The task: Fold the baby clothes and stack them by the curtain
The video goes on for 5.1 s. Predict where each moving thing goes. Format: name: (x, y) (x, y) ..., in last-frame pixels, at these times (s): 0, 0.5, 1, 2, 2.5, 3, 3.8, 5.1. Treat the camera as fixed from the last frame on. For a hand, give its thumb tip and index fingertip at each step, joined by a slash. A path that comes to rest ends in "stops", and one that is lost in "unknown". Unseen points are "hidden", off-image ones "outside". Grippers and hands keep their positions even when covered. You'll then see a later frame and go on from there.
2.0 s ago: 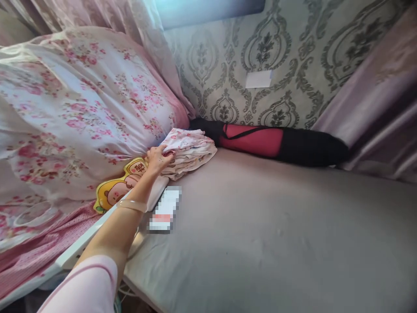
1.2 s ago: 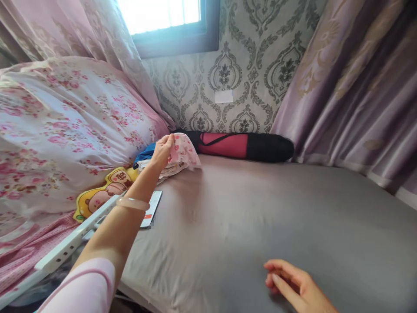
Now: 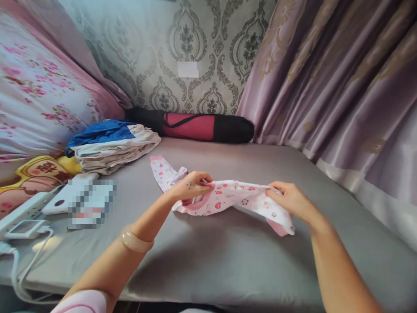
white and pink heart-print baby shirt: (218, 197) (210, 200) (211, 195) (206, 170) (229, 188) (229, 163) (233, 139) (215, 223)
left hand: (213, 187)/(212, 187) (213, 183)/(214, 177) (191, 188)/(193, 185) (172, 95)/(174, 98) (192, 124)/(185, 131) (203, 114)/(204, 120) (204, 102)/(202, 106) (198, 171)/(197, 174)
right hand: (268, 191)/(267, 195) (217, 189)/(214, 185) (232, 186)/(230, 185) (269, 111)/(266, 111) (271, 138)/(264, 142) (266, 141)/(259, 142) (269, 113)/(266, 116) (237, 174)/(235, 174)

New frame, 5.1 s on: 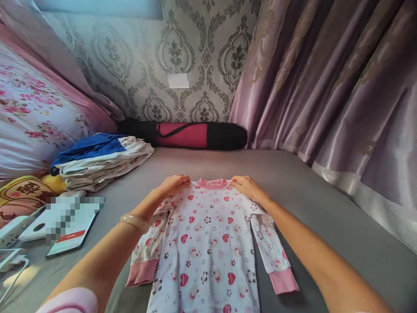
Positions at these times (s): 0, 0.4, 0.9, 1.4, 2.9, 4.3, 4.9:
white and pink heart-print baby shirt: (208, 239) (208, 219) (207, 209) (206, 206) (207, 196) (205, 198) (205, 200)
left hand: (190, 183)/(190, 185) (192, 170)/(191, 172) (194, 168)/(194, 167) (199, 164)/(198, 165) (235, 179)/(235, 173) (240, 184)/(238, 178) (240, 185)/(239, 179)
right hand: (231, 183)/(229, 183) (228, 172)/(227, 173) (221, 169)/(221, 167) (218, 166)/(219, 167) (286, 172)/(279, 172) (289, 180)/(290, 181) (246, 168)/(243, 170)

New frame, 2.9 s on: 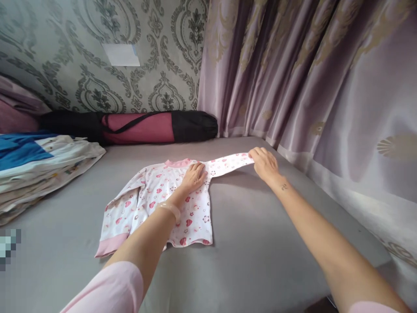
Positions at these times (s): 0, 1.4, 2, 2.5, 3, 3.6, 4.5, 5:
left hand: (206, 172)/(206, 166) (211, 178)/(210, 171) stops
right hand: (254, 160)/(248, 160) (258, 166)/(259, 166) (217, 159)/(215, 162) (206, 164)/(204, 165) (207, 160)/(205, 161) (222, 174)/(225, 167) (259, 172)/(259, 171) (258, 170)/(258, 166)

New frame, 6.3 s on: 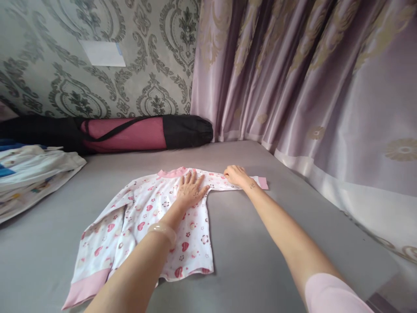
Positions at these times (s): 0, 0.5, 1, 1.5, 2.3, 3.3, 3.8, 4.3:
left hand: (208, 187)/(203, 176) (208, 187)/(203, 175) (209, 188)/(204, 175) (199, 187)/(196, 177) (96, 263)/(78, 275) (36, 218)/(32, 215) (28, 208)/(29, 203) (23, 204)/(16, 208)
right hand: (229, 176)/(226, 179) (225, 174)/(224, 173) (236, 174)/(233, 172) (228, 187)/(224, 179) (187, 234)/(185, 215) (182, 213)/(182, 217) (136, 186)/(149, 174) (121, 190)/(129, 178)

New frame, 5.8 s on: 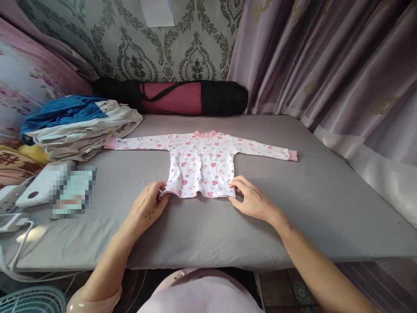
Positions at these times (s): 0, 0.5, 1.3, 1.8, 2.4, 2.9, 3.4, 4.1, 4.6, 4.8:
left hand: (169, 195)/(168, 187) (159, 187)/(166, 182) (151, 199)/(159, 199) (169, 163)/(168, 168) (174, 159)/(170, 161) (173, 154)/(171, 155) (167, 159)/(167, 151) (162, 159)/(162, 161) (164, 167)/(160, 170) (165, 171)/(161, 172)
right hand: (233, 197)/(229, 190) (238, 187)/(230, 185) (243, 195)/(237, 200) (237, 162)/(238, 170) (235, 160)/(234, 162) (233, 158)/(228, 155) (237, 162)/(231, 157) (238, 163)/(234, 158) (178, 151)/(175, 154) (163, 151)/(164, 148)

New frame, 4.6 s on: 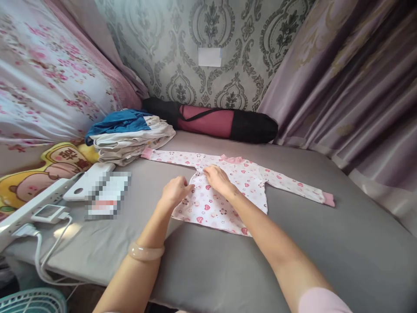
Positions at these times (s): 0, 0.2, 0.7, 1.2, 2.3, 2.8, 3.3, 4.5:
white and pink heart-print baby shirt: (225, 192) (225, 191) (226, 191) (226, 191) (226, 191) (226, 191) (226, 191) (215, 198)
left hand: (192, 187)/(187, 188) (192, 191)/(188, 191) (184, 199)/(179, 202) (211, 190)/(211, 183) (201, 213)/(202, 196) (189, 213)/(195, 197) (219, 216)/(222, 201) (253, 165)/(253, 166)
right hand: (208, 173)/(204, 175) (192, 170)/(193, 167) (189, 165)/(192, 165) (230, 178)/(233, 170) (262, 226)/(256, 208) (281, 237)/(266, 222) (253, 240)/(243, 217) unknown

